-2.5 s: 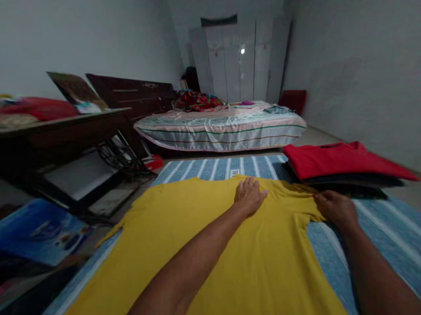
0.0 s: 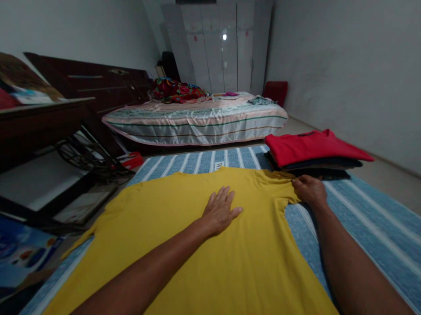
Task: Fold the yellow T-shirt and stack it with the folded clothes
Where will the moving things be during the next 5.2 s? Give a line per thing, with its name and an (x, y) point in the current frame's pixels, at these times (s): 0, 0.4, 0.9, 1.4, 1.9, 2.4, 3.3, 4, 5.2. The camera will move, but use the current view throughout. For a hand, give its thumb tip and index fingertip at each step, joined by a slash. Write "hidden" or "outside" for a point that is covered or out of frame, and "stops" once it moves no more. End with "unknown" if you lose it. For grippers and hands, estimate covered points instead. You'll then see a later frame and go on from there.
yellow T-shirt: (196, 233) (194, 231) (193, 230) (190, 226) (191, 225) (192, 233) (199, 280) (188, 306) (172, 309)
left hand: (241, 210)/(233, 195) (266, 210)/(257, 194) (273, 210)/(267, 194) (273, 210)/(267, 194) (275, 210)/(267, 193) (278, 212)/(272, 196) (347, 304)/(321, 255) outside unknown
right hand: (294, 180)/(295, 182) (294, 179)/(295, 181) (294, 179)/(294, 181) (291, 203)/(297, 215) (292, 210)/(290, 214) (285, 212)/(285, 214) (294, 232)/(287, 223) (300, 281)/(294, 277) outside/(346, 301)

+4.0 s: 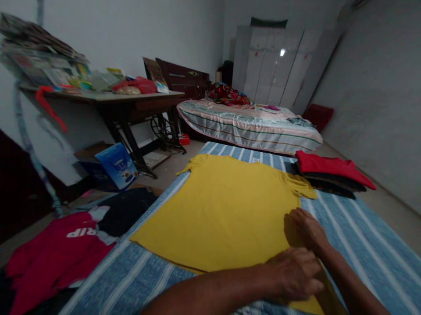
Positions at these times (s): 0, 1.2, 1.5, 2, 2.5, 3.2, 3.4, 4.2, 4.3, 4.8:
left hand: (320, 283)/(312, 274) (254, 284)/(257, 253) (253, 286)/(258, 257) outside/(262, 276) outside/(259, 298) (199, 277)/(210, 266) (191, 266)/(200, 259) (179, 269)/(189, 266) stops
right hand: (292, 216)/(289, 218) (317, 242)/(314, 234) (301, 271)/(306, 255) (292, 293)/(298, 269) (271, 300)/(269, 279) outside/(258, 307) outside/(245, 304) (211, 281)/(203, 279) stops

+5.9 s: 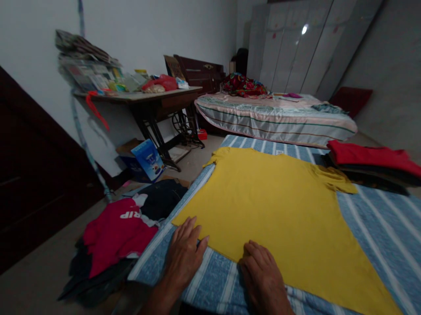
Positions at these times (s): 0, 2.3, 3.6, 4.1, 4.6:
yellow T-shirt: (266, 204) (270, 205) (258, 191) (259, 192) (268, 202)
left hand: (204, 237)/(201, 228) (178, 222)/(180, 218) unknown

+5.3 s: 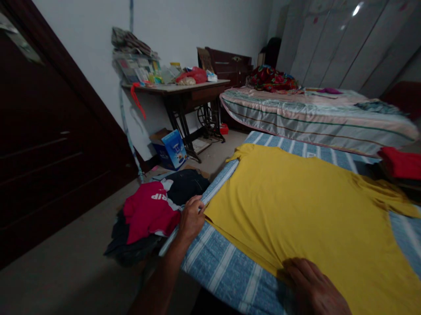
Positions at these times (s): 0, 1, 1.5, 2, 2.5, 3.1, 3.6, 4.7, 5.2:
yellow T-shirt: (299, 207) (296, 207) (295, 201) (292, 195) (288, 192) (288, 190) (288, 190) (301, 198) (297, 201)
left hand: (201, 210)/(203, 212) (204, 202)/(203, 207) (205, 202)/(201, 208) (209, 199)/(206, 200) (213, 206)/(216, 203) (222, 211)/(226, 207) (220, 212)/(224, 209) (231, 225)/(230, 223) (231, 232)/(235, 226)
right hand: (294, 279)/(281, 268) (287, 262)/(283, 267) (326, 263)/(320, 266) (386, 287)/(377, 283) (393, 274)/(390, 279) (382, 262)/(372, 257) (404, 264)/(392, 259) (346, 302)/(331, 285) (293, 267)/(284, 264)

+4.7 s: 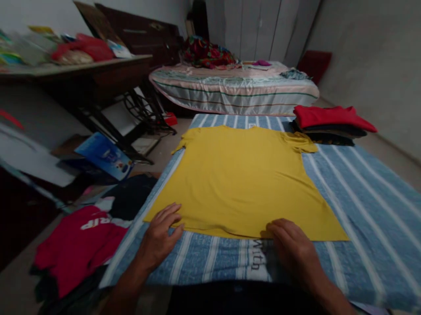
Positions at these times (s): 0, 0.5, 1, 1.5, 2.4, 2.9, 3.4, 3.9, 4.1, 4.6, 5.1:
yellow T-shirt: (239, 171) (238, 175) (239, 175) (235, 173) (233, 172) (238, 175) (232, 174) (231, 170) (230, 170) (230, 166) (228, 163)
left hand: (181, 224)/(181, 222) (184, 230)/(188, 222) (184, 229)/(186, 232) (192, 221)/(190, 212) (207, 203)/(202, 188) (204, 192)/(196, 182) (199, 181)/(192, 173) (209, 180)/(204, 171) (214, 183)/(210, 174) (225, 193)/(226, 178) (231, 198)/(234, 181)
right hand: (279, 236)/(269, 229) (242, 231)/(236, 232) (239, 237)/(236, 240) (238, 238)/(232, 238) (285, 180)/(284, 184) (275, 183)/(276, 189) unknown

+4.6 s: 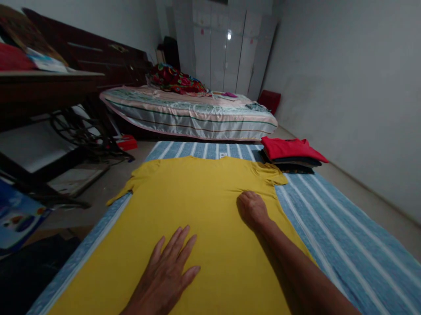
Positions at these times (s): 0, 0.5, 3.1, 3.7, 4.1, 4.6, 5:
yellow T-shirt: (201, 218) (199, 213) (197, 211) (202, 226) (204, 228) (205, 237) (203, 241)
left hand: (194, 267)/(196, 239) (203, 273)/(207, 242) (211, 253)/(215, 229) (231, 277)/(232, 242) unknown
right hand: (242, 201)/(241, 206) (256, 191)/(254, 195) (248, 172)/(247, 174) (273, 193)/(269, 193) (277, 206)/(273, 205) (283, 235)/(276, 230) (302, 254)/(298, 251)

